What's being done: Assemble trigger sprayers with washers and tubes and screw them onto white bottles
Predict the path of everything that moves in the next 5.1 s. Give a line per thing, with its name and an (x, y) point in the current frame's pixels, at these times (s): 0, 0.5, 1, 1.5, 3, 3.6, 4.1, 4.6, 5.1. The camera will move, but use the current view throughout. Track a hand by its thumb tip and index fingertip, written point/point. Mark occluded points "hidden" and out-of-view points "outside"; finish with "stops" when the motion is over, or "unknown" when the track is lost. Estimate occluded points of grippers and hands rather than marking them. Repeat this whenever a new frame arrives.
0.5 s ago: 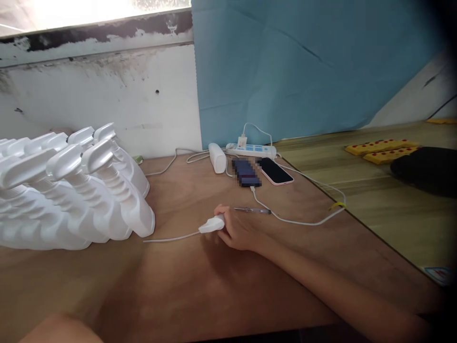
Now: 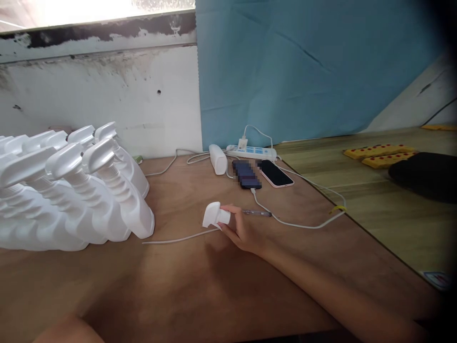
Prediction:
white trigger sprayer head: (215, 215) (207, 232) (208, 248) (204, 239) (205, 238) (206, 240) (205, 238) (205, 241) (207, 247)
clear-handled screwdriver: (255, 212) (255, 212) (237, 211) (245, 203) (210, 255) (227, 239) (231, 230) stops
white ring washer: hidden hidden (203, 251) (200, 244) (202, 244) (203, 245) (202, 242) (203, 245) (205, 251)
right hand: (222, 224)/(222, 209) (217, 240)/(211, 227) (242, 217)/(233, 207) (241, 207)/(241, 204) (218, 275)/(216, 285) (229, 240)/(224, 237) (233, 231)/(231, 230) (234, 235)/(232, 233) (237, 233)/(234, 230)

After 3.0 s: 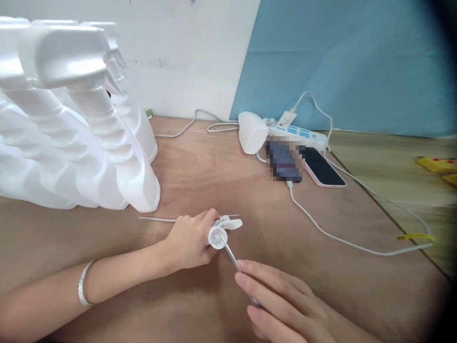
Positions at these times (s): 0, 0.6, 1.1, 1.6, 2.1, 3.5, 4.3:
white trigger sprayer head: (223, 232) (224, 235) (224, 232) (223, 236) (226, 245) stops
clear-handled screwdriver: (239, 269) (288, 267) (287, 246) (290, 255) (293, 253) (295, 252) (282, 239)
white ring washer: (218, 238) (220, 241) (220, 237) (220, 240) (222, 250) (222, 247) (221, 251)
left hand: (211, 240)/(216, 225) (217, 243)/(216, 236) (216, 241)/(216, 236) (218, 244)/(218, 238) (221, 252)/(232, 234) stops
right hand: (253, 307)/(250, 325) (289, 268)/(289, 268) (291, 250)/(292, 250) (293, 258)/(300, 261) (301, 257)/(304, 256) (303, 258)/(310, 257) (293, 235)/(291, 235)

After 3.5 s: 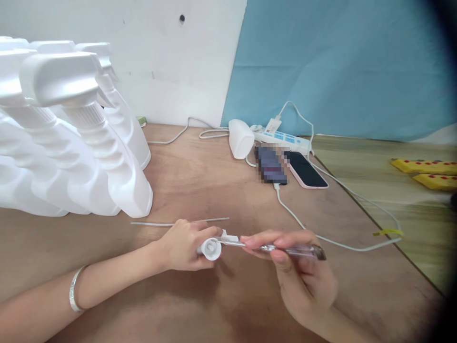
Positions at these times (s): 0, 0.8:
clear-handled screwdriver: (271, 248) (262, 237)
right hand: (278, 253)/(282, 251) (272, 233)/(270, 233)

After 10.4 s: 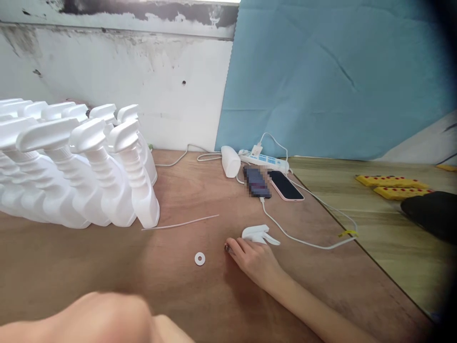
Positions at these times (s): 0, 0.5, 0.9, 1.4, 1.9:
clear-handled screwdriver: (228, 249) (217, 236) stops
white plastic bottle: (144, 195) (144, 195) (144, 195) (144, 194) (188, 196)
white trigger sprayer head: (124, 136) (124, 136) (124, 136) (128, 130) (102, 74)
right hand: (234, 243)/(230, 246) (228, 243)/(227, 240) (226, 235)/(219, 225) (191, 212)/(191, 191) (209, 189)/(191, 195)

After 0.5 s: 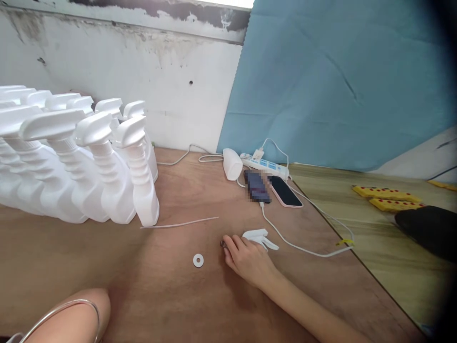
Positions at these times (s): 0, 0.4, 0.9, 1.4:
white plastic bottle: (144, 192) (144, 192) (146, 191) (191, 197)
white trigger sprayer head: (130, 132) (130, 132) (136, 126) (118, 66)
right hand: (227, 246)/(227, 243) (226, 238)/(219, 227) (194, 212)/(195, 192) (216, 190)/(195, 196)

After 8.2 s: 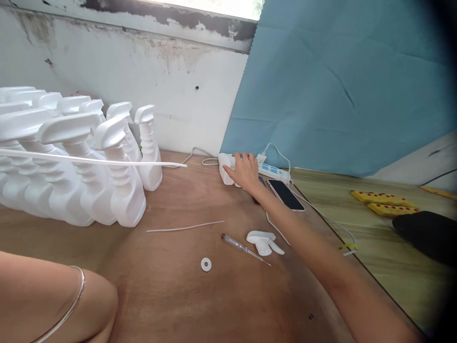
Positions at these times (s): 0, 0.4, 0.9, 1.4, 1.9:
white plastic bottle: (227, 169) (237, 170) stops
white trigger sprayer head: hidden (101, 72) (212, 168) (182, 117) (205, 219)
thin white dip tube: hidden (206, 175) (286, 258) (248, 233) (213, 222)
right hand: (226, 165)/(234, 157) (238, 158)/(225, 165) (234, 197)/(231, 209) (251, 164)/(239, 173) (226, 208)/(228, 204)

